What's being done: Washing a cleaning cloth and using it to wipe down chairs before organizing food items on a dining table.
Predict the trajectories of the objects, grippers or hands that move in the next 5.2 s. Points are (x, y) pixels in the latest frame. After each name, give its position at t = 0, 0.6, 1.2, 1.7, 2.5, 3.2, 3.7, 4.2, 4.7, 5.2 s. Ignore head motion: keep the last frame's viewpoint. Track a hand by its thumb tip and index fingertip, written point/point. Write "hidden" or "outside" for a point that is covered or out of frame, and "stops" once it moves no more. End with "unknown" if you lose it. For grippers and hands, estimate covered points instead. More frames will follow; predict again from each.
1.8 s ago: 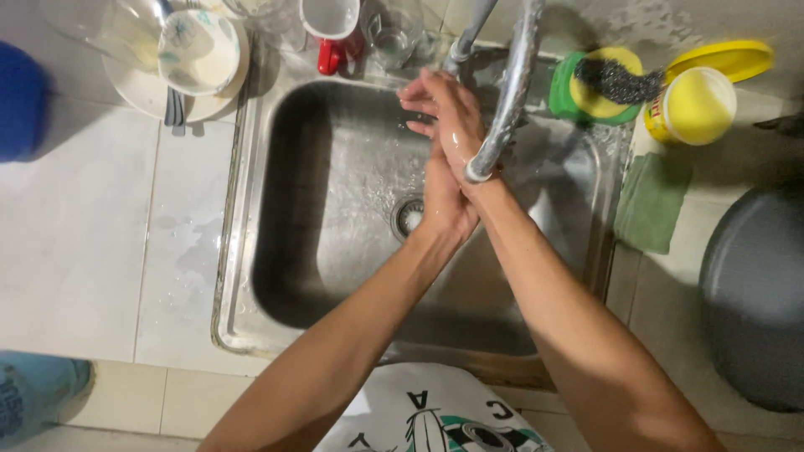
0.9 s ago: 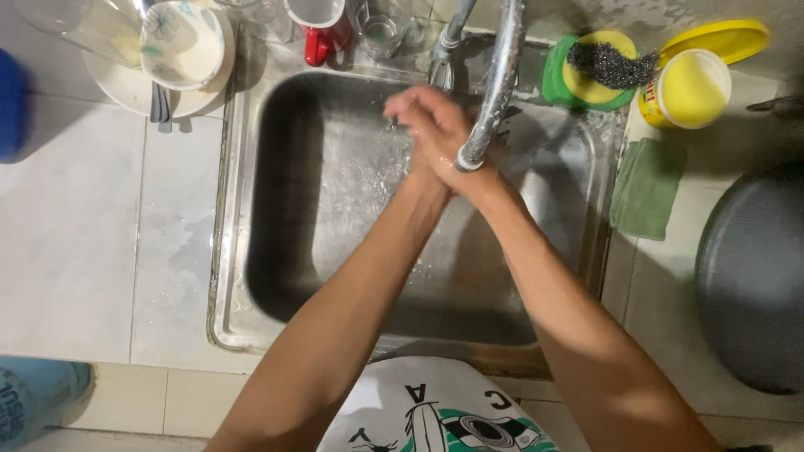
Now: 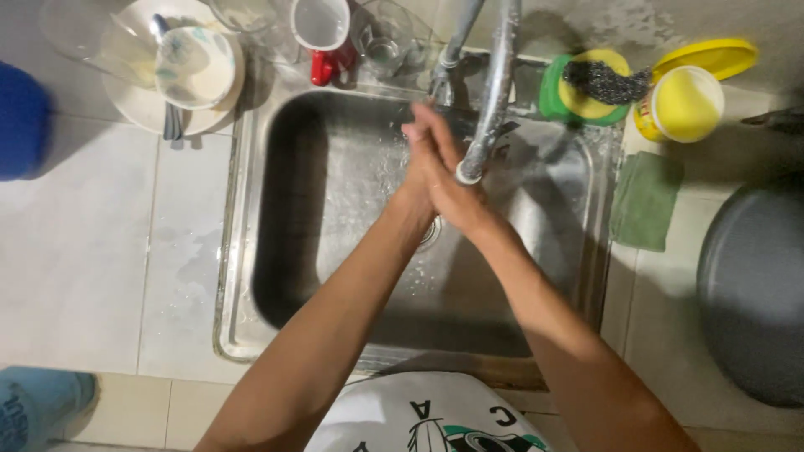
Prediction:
left hand: (420, 115)/(451, 110) (439, 129)/(461, 120) (461, 159)/(451, 135) (482, 192)/(486, 154) (414, 164)/(426, 168) (434, 155)/(434, 157) (449, 152)/(479, 146) (444, 166)/(446, 173) (374, 156)/(398, 170) (253, 205)/(293, 208)
right hand: (419, 132)/(414, 116) (446, 98)/(446, 113) (406, 146)/(423, 107) (391, 129)/(395, 143) (433, 113)/(440, 154) (381, 125)/(419, 160) (385, 184)/(399, 187) (411, 110)/(425, 115) (443, 85)/(433, 98) (424, 152)/(435, 174)

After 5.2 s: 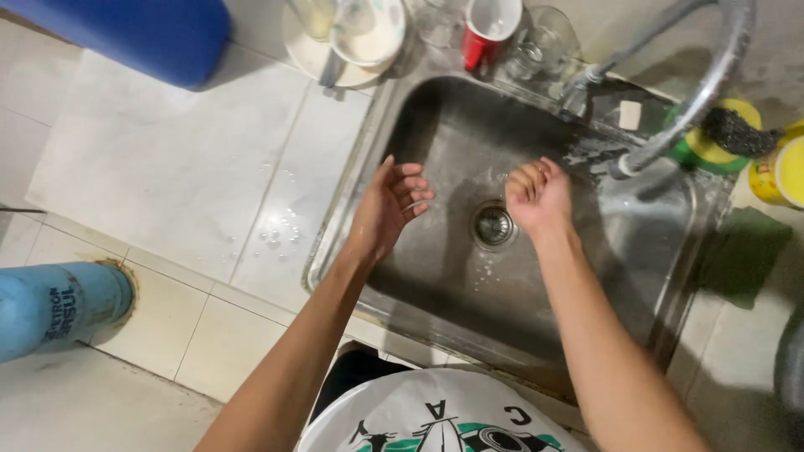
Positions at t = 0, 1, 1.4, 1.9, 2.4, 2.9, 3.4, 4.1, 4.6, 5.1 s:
left hand: (392, 159)/(421, 172) (268, 270)/(251, 205) outside outside outside outside outside outside outside outside
right hand: (540, 155)/(548, 177) (372, 244)/(402, 210) outside/(38, 174) outside outside outside outside outside outside outside

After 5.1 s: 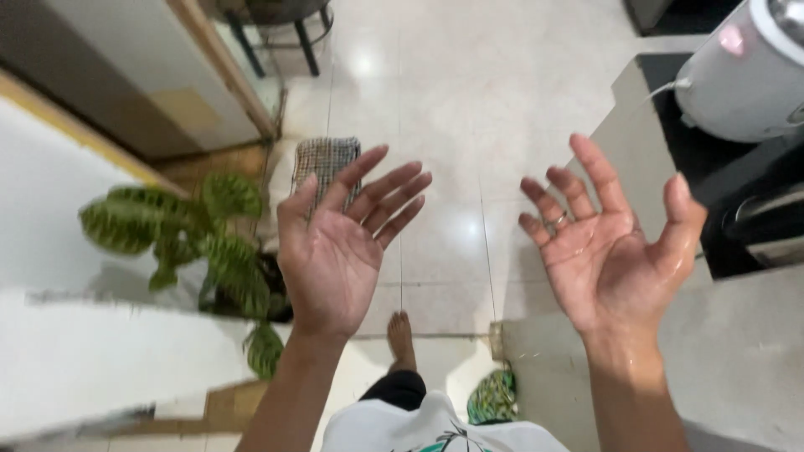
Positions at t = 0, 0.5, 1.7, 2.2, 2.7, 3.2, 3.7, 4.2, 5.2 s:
left hand: (308, 179)/(387, 150) outside outside outside outside outside outside outside outside
right hand: (692, 185)/(579, 137) (609, 3)/(541, 4) outside outside outside outside outside outside outside

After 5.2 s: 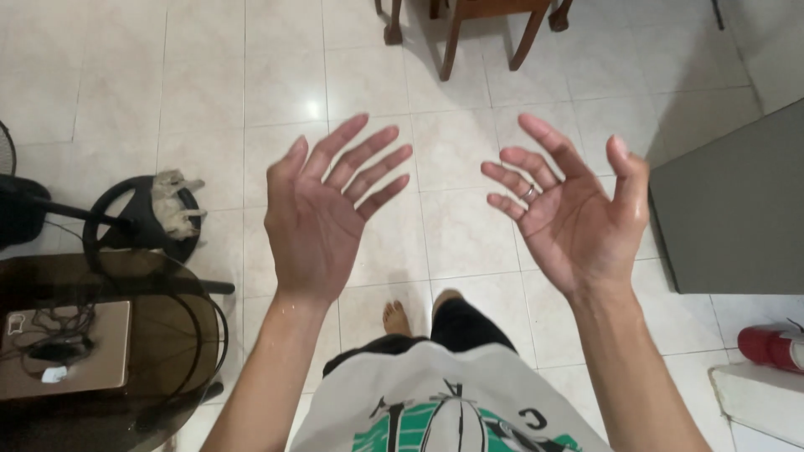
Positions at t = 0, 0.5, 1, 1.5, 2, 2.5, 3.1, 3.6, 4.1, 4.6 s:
left hand: (295, 148)/(367, 122) (272, 14)/(340, 9) outside outside outside outside outside outside outside outside
right hand: (617, 145)/(520, 126) (571, 8)/(494, 17) outside outside outside outside outside outside outside outside

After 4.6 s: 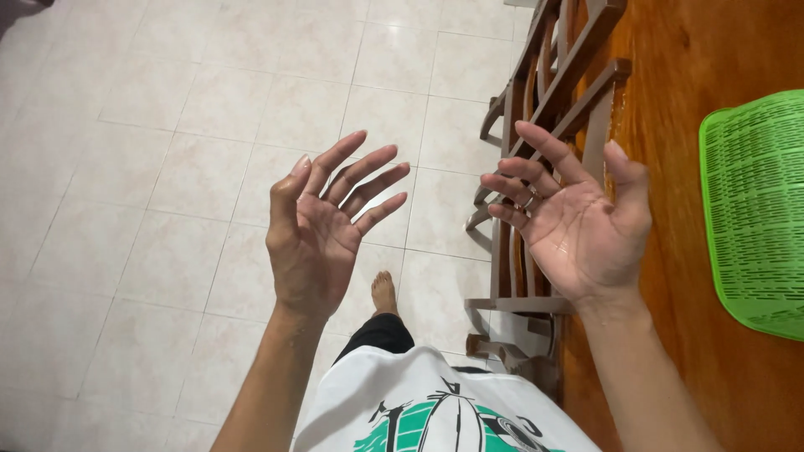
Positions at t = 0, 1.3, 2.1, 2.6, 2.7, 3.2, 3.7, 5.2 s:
left hand: (301, 162)/(362, 136) outside outside outside outside outside outside outside
right hand: (620, 153)/(521, 133) outside outside outside outside outside outside outside

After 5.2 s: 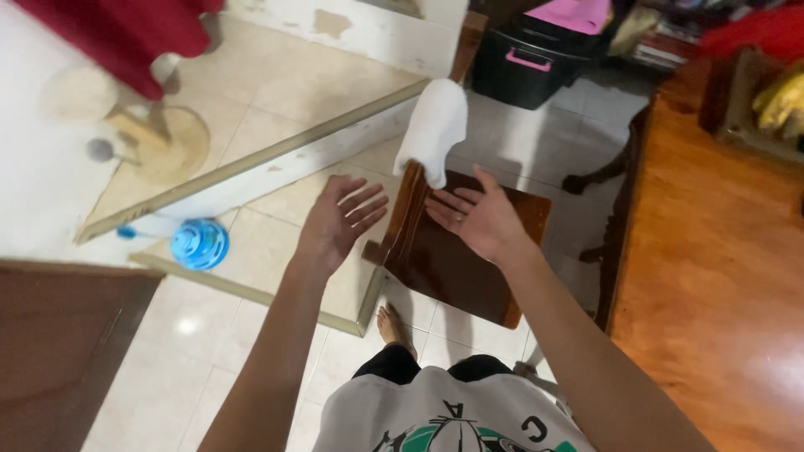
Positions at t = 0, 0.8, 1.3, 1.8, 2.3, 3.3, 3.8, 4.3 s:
white cleaning cloth: (433, 128) (416, 126) (376, 122) (386, 126) (392, 130) (436, 167) (406, 155) (423, 183)
left hand: (345, 176)/(364, 178) (296, 113)/(333, 92) (337, 107)/(408, 106) (337, 113)/(396, 95) (288, 88)/(374, 68) (389, 169)/(396, 177) (399, 231)/(415, 239) (430, 302)/(434, 279)
right hand: (477, 167)/(455, 190) (510, 120)/(495, 115) (491, 26)/outside (407, 48)/(396, 12) (462, 93)/(513, 65) (472, 157)/(499, 148) (404, 140)/(420, 137) (445, 165)/(465, 164)

